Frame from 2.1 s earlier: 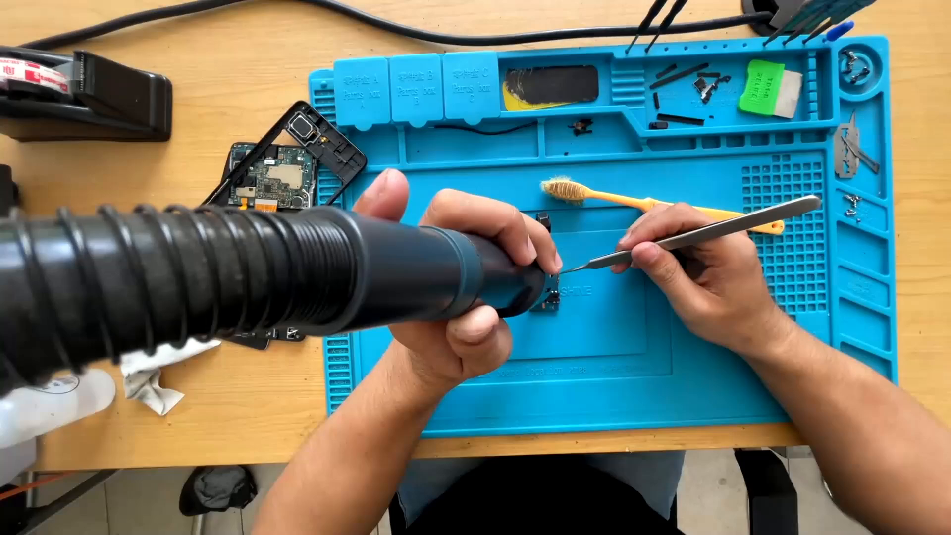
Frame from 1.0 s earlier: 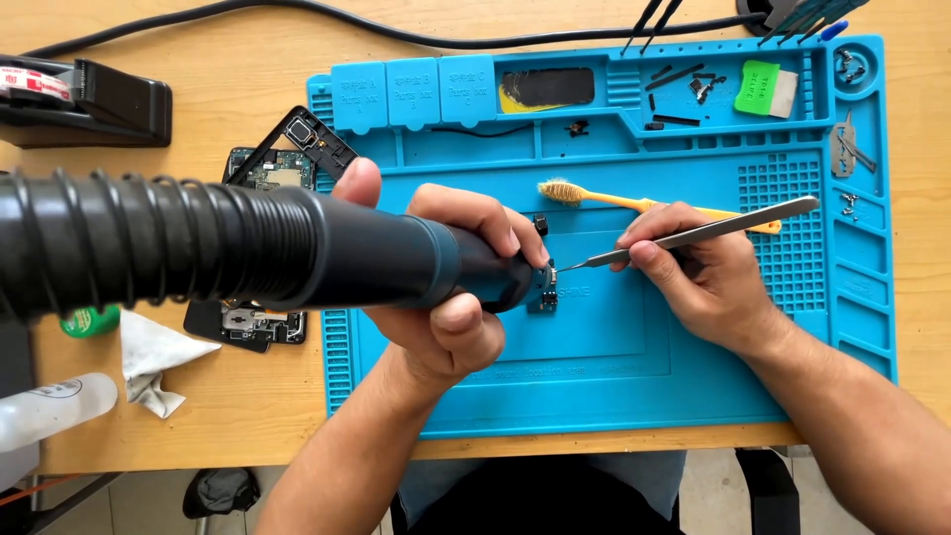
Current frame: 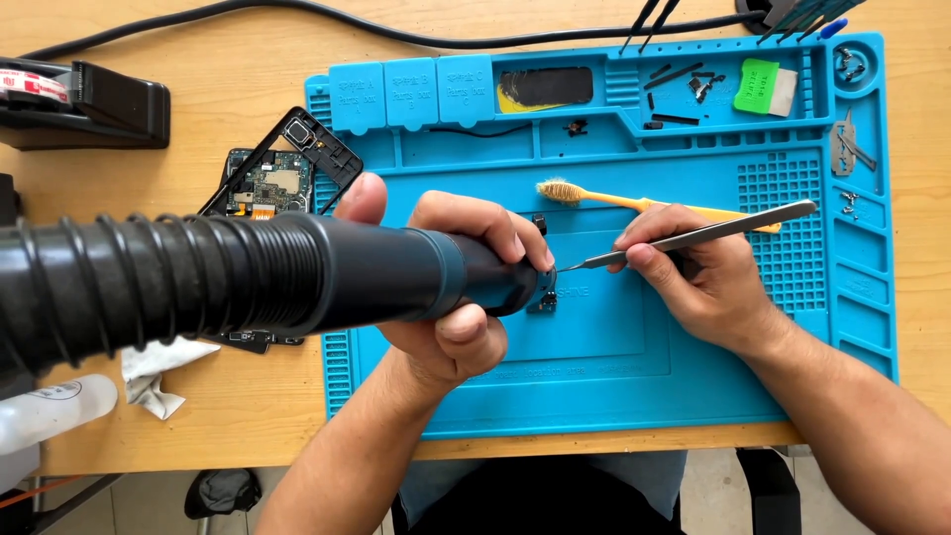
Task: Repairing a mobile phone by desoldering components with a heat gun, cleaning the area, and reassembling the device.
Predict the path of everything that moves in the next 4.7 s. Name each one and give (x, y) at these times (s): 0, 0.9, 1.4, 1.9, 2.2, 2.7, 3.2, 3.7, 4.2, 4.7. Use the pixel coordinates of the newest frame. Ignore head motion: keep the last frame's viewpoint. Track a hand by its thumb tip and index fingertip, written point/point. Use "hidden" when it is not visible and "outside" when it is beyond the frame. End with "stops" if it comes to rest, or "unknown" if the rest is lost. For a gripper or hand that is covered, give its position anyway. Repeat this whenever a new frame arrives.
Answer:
black hot air gun with ribbed hose: (383, 275) (413, 275) (416, 274) (440, 287) (419, 276) (409, 271) (416, 278) (407, 270) (404, 262) (408, 276)
left hand: (463, 319)/(375, 189) (492, 310)/(393, 187) (495, 312)/(402, 186) (504, 331)/(417, 199) (497, 312)/(399, 186) (487, 310)/(396, 185) (497, 315)/(408, 192) (485, 309)/(394, 181) (483, 302)/(393, 174) (485, 320)/(397, 193)

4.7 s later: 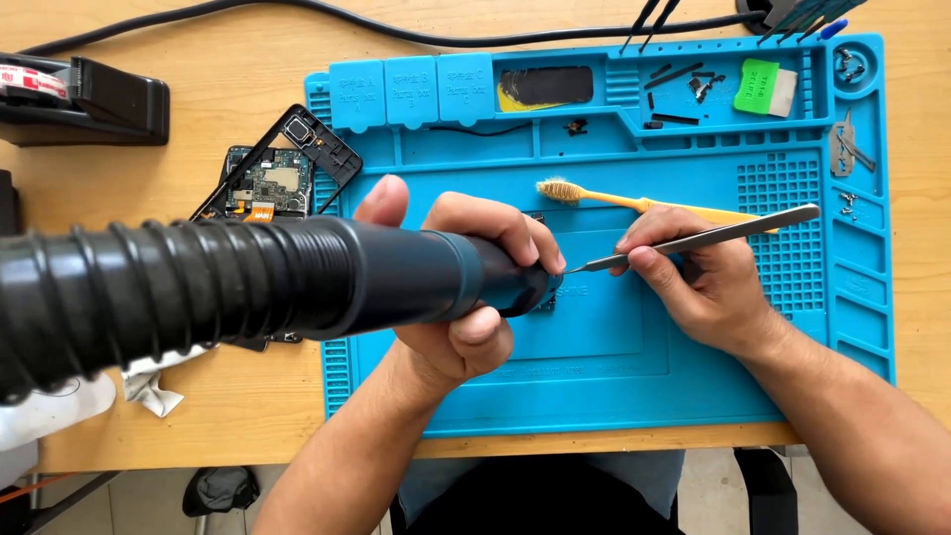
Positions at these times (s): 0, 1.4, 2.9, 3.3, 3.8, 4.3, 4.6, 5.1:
black hot air gun with ribbed hose: (407, 275) (422, 255) (416, 266) (428, 264) (414, 265) (416, 258) (404, 266) (417, 268)
left hand: (484, 319)/(397, 192) (489, 306)/(413, 168) (489, 311)/(403, 181) (493, 309)/(414, 178) (489, 306)/(398, 177) (484, 305)/(404, 172) (477, 313)/(394, 179) (491, 306)/(402, 178)

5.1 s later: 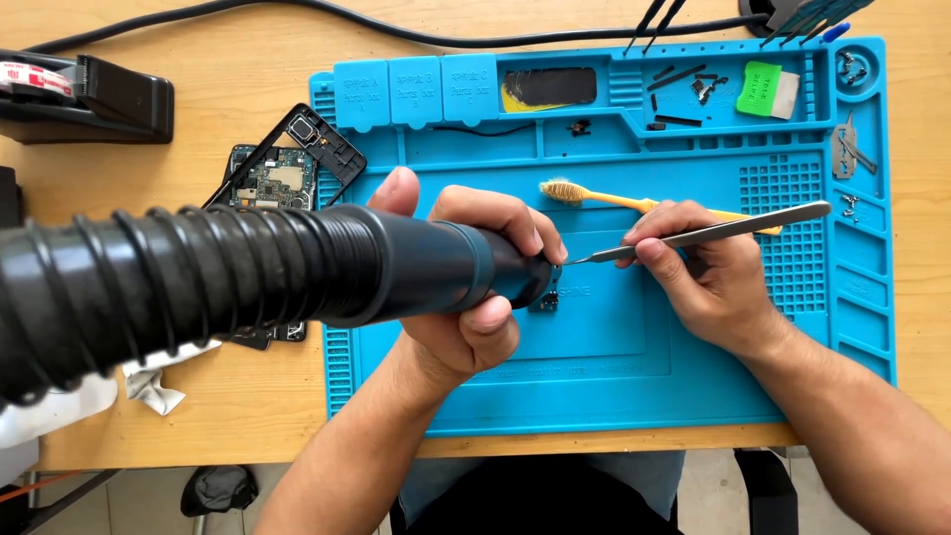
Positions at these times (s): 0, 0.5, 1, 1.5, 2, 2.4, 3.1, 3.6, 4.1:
black hot air gun with ribbed hose: (423, 266) (428, 264) (432, 283) (407, 264) (413, 257) (429, 262) (435, 286) (422, 268) (443, 268)
left hand: (497, 304)/(409, 176) (497, 308)/(412, 176) (500, 317)/(408, 195) (481, 303)/(397, 178) (488, 298)/(399, 173) (499, 301)/(413, 170) (499, 321)/(407, 194) (495, 310)/(406, 180) (506, 313)/(428, 181)

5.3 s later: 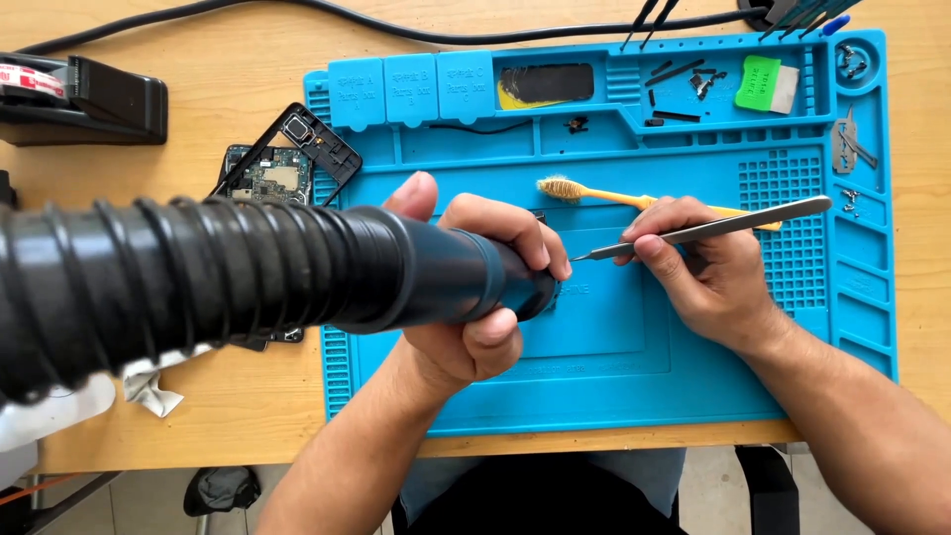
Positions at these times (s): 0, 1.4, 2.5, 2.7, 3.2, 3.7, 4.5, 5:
black hot air gun with ribbed hose: (443, 272) (424, 266) (430, 254) (441, 265) (428, 264) (421, 255) (430, 253) (447, 274)
left hand: (504, 315)/(424, 184) (490, 309)/(412, 175) (497, 297)/(417, 166) (504, 309)/(425, 177) (497, 304)/(413, 173) (490, 301)/(406, 164) (497, 299)/(417, 164) (504, 320)/(427, 184)

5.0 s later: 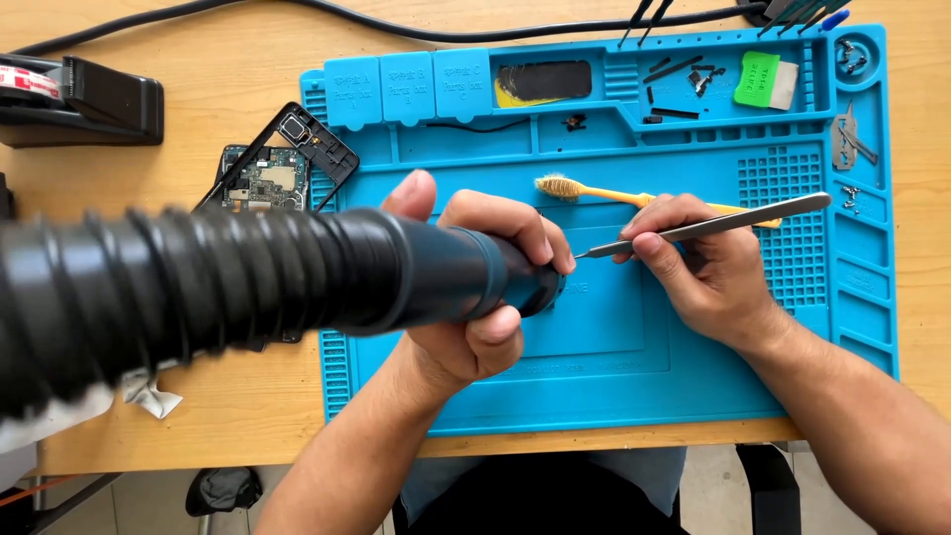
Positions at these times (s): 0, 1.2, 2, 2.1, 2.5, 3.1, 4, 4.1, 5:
black hot air gun with ribbed hose: (443, 273) (440, 271) (423, 277) (424, 278) (435, 275) (446, 284) (429, 272) (438, 284) (434, 280)

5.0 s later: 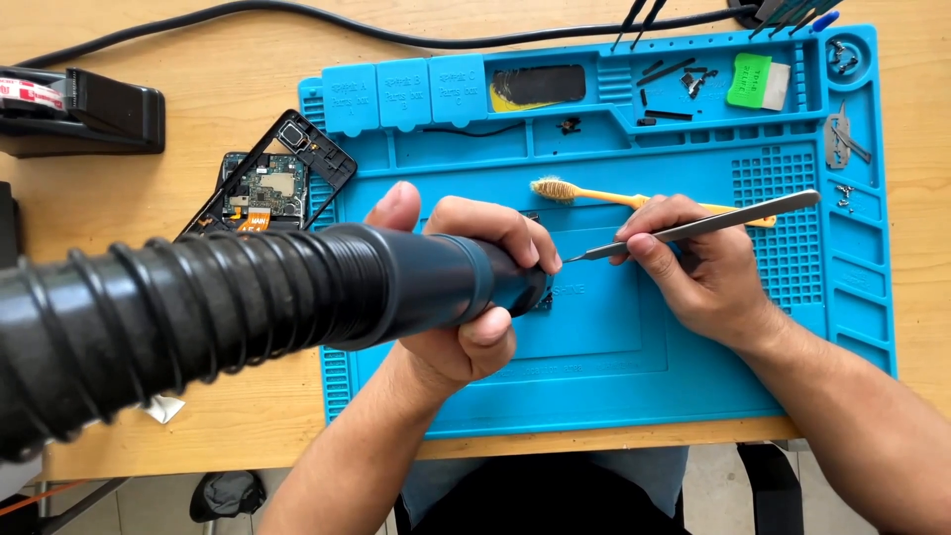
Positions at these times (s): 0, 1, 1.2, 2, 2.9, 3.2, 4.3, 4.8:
metal tweezers: (695, 226) (694, 227) (695, 228) (695, 226) (694, 226) (695, 227) (674, 154) (722, 155)
right hand: (632, 240)/(623, 236) (631, 240)/(623, 236) (632, 240)/(623, 236) (632, 240)/(623, 236) (631, 239)/(623, 235) (632, 240)/(624, 235) (697, 134)/(684, 135) (702, 138)/(697, 140)

